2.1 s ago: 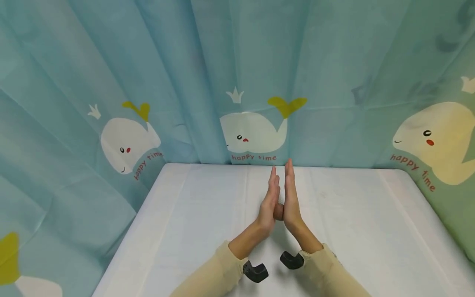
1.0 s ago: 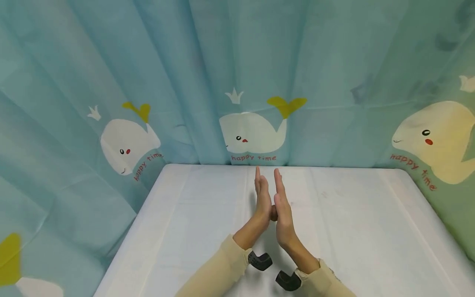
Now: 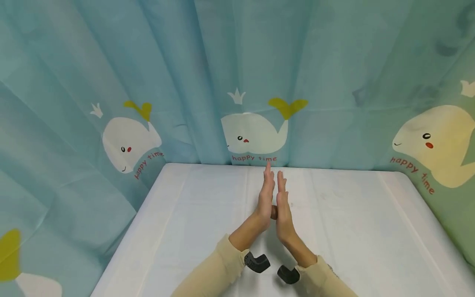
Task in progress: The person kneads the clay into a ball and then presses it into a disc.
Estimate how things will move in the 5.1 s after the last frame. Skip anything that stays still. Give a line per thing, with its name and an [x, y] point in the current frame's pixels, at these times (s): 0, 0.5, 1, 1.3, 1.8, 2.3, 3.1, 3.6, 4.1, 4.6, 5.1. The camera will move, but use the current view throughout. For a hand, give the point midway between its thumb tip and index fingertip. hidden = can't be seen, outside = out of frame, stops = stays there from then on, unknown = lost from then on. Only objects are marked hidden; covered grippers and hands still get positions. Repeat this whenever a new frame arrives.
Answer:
brown clay ball: [274, 212] [282, 209] [284, 208] [277, 210] [283, 210] [289, 208] [281, 211] [274, 210] stops
left hand: [268, 166] [272, 170] [278, 172] [270, 165] [275, 167] [282, 175] [276, 172] [269, 168] [268, 169] [266, 167] [266, 166]
right hand: [282, 181] [291, 173] [298, 170] [288, 177] [292, 174] [301, 166] [292, 174] unknown

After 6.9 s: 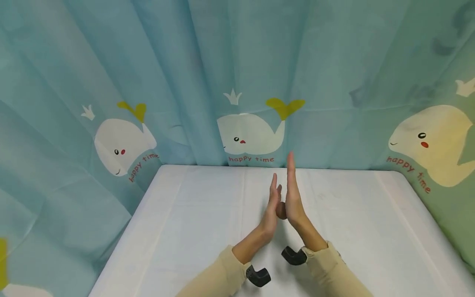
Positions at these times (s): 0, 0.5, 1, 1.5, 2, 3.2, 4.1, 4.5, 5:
brown clay ball: [281, 210] [281, 210] [278, 211] [271, 213] [276, 210] [268, 210] [276, 204] stops
left hand: [273, 179] [272, 171] [269, 173] [259, 165] [265, 166] [256, 163] [267, 168] stops
right hand: [290, 164] [287, 166] [286, 166] [276, 177] [282, 172] [274, 174] [282, 166] stops

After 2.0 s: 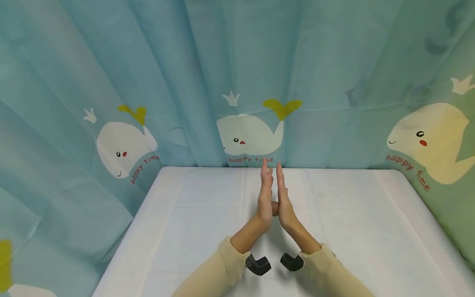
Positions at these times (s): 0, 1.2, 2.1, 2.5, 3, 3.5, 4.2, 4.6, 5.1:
left hand: [264, 165] [255, 162] [266, 167] [268, 168] [266, 169] [263, 166] [268, 168] [263, 168] [262, 169]
right hand: [280, 172] [272, 174] [281, 165] [285, 163] [282, 164] [277, 169] [287, 160] [278, 170] [275, 172]

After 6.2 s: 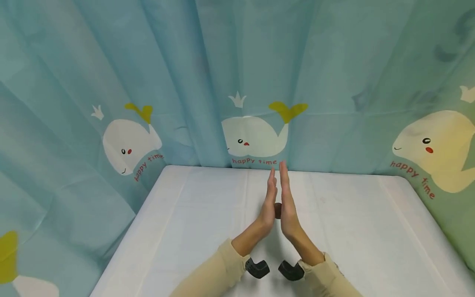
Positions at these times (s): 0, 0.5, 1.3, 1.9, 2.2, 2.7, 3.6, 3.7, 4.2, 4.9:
right hand: [284, 173] [281, 177] [292, 163] [293, 164] [283, 179] [287, 174] [283, 173] [287, 165] [281, 176] [287, 167]

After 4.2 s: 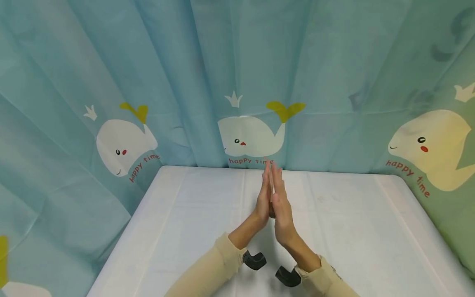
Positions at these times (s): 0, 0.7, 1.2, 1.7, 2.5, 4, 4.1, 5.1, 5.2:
right hand: [278, 176] [284, 167] [284, 167] [277, 181] [287, 172] [284, 178] [288, 170] [280, 186] [281, 186]

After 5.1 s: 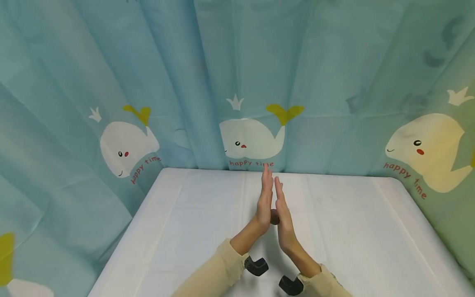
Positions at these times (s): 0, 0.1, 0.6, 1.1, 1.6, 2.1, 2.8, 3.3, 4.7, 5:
brown clay ball: [275, 217] [276, 217] [273, 218] [278, 212] [279, 211] [280, 211] [287, 208] [284, 210] [276, 215] [279, 212]
left hand: [268, 172] [271, 176] [268, 174] [270, 173] [272, 179] [273, 177] [280, 177] [278, 180] [270, 173] [272, 178]
right hand: [280, 186] [281, 186] [281, 187] [285, 179] [288, 173] [290, 172] [298, 168] [295, 168] [283, 183] [288, 172]

